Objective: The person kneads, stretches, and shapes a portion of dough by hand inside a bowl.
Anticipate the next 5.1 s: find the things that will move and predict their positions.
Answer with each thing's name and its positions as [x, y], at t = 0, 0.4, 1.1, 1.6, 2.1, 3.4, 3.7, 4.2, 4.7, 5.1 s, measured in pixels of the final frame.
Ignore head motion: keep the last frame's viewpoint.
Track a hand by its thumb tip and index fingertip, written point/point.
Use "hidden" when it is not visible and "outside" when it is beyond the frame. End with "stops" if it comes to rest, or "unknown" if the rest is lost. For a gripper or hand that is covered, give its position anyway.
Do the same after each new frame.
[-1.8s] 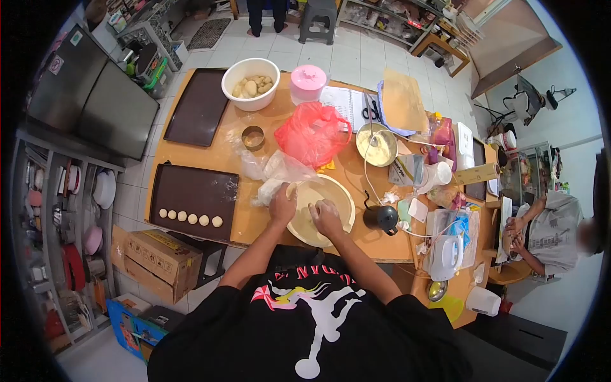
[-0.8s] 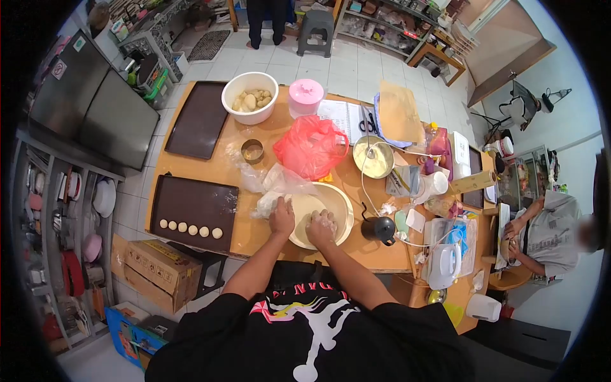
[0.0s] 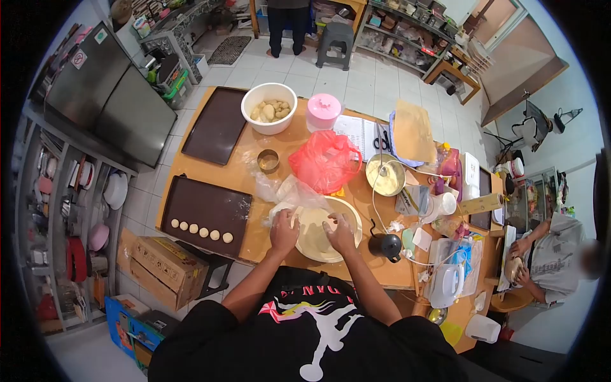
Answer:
clear plastic bag: [301, 195] [301, 196] [303, 186] [326, 176] [375, 180] [401, 216] [402, 217] [402, 219] [397, 221] [397, 221]
left hand: [297, 220]/[290, 209] [301, 216]/[290, 196] [286, 190]/[285, 187] [311, 179]/[312, 172] [361, 181]/[360, 180] [399, 210]/[396, 209] [400, 211]/[400, 207] [379, 206]/[379, 201] [334, 212]/[333, 207] [305, 219]/[303, 206]
right hand: [324, 225]/[331, 217] [319, 218]/[331, 193] [302, 190]/[304, 186] [334, 180]/[336, 176] [386, 187]/[389, 186] [408, 220]/[412, 222] [410, 221]/[421, 218] [396, 216]/[404, 209] [343, 222]/[347, 215] [317, 233]/[322, 227]

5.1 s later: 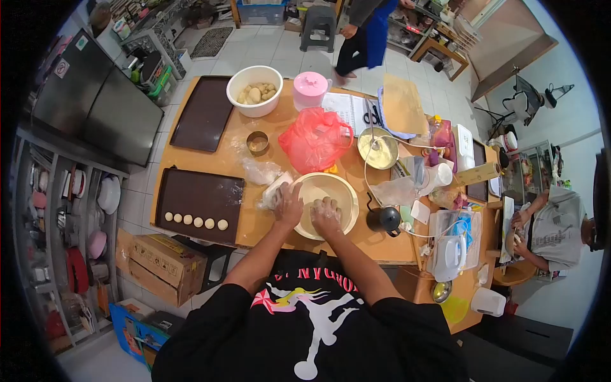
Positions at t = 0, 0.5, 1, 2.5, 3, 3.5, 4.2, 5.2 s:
lump of pale dough: [324, 212] [323, 207] [321, 201] [324, 210] [324, 215] [326, 224] [317, 219] [323, 224]
right hand: [313, 211]/[318, 205] [312, 204]/[317, 203] [311, 198]/[316, 198] [325, 196]/[328, 195] [318, 216]/[319, 209] [323, 226]/[326, 224] [323, 221]/[320, 215] [312, 225]/[319, 218]

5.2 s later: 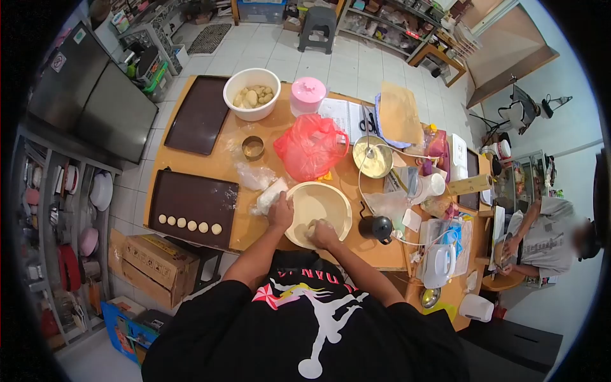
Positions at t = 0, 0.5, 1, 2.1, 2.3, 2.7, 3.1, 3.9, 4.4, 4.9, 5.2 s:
lump of pale dough: [316, 230] [319, 217] [321, 215] [317, 229] [312, 223] [305, 214] [311, 218] [309, 225] [308, 224] [301, 217] [302, 217]
right hand: [305, 232]/[313, 225] [313, 217]/[320, 212] [307, 212]/[318, 207] [317, 231]/[319, 231] [307, 224]/[311, 223] [301, 206]/[304, 210] [307, 219]/[305, 207] [316, 227]/[314, 218] [301, 226]/[304, 223] [297, 209]/[303, 211] [305, 209]/[302, 204]

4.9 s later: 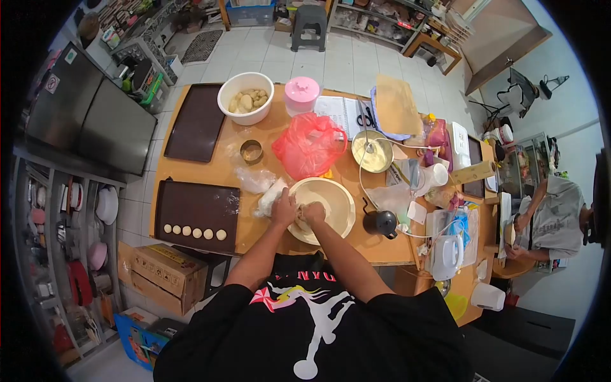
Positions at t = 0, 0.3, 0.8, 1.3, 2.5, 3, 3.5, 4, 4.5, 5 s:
right hand: [300, 209]/[306, 211] [307, 208]/[304, 204] [309, 226]/[316, 212] [308, 236]/[311, 233] [322, 209]/[321, 208] [304, 231]/[303, 225] [295, 216]/[298, 215] [308, 221]/[302, 217] [309, 214]/[304, 209] [300, 226]/[303, 226]

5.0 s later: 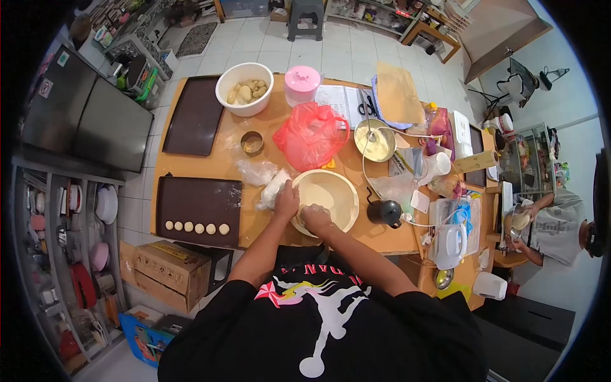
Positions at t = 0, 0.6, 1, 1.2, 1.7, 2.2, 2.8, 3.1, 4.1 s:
lump of pale dough: [308, 216] [310, 209] [312, 211] [309, 208] [311, 204] [314, 196] [318, 204] [324, 209] [316, 198]
right hand: [304, 217]/[307, 218] [304, 206]/[309, 201] [315, 212]/[314, 199] [301, 211]/[304, 196] [300, 207]/[303, 198] [301, 193]/[305, 192] [322, 193]/[319, 197] [318, 207]/[322, 204] [306, 202]/[311, 192]

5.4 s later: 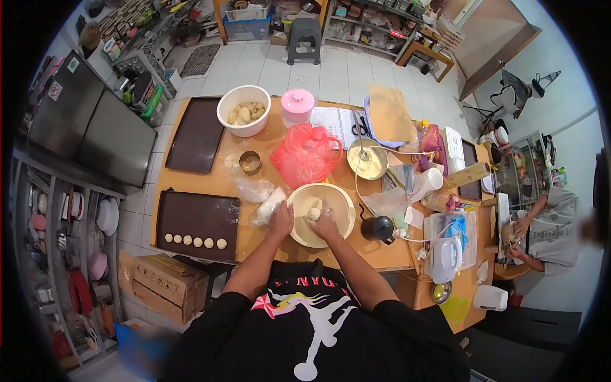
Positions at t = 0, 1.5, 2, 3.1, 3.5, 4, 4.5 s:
lump of pale dough: [313, 210] [317, 210] [322, 216] [322, 212] [314, 227] [315, 213] [315, 216]
right hand: [305, 219]/[326, 200] [320, 219]/[320, 199] [316, 218]/[318, 208] [314, 210]/[318, 209] [304, 228]/[311, 222] [304, 209]/[311, 208] [324, 196]/[326, 196]

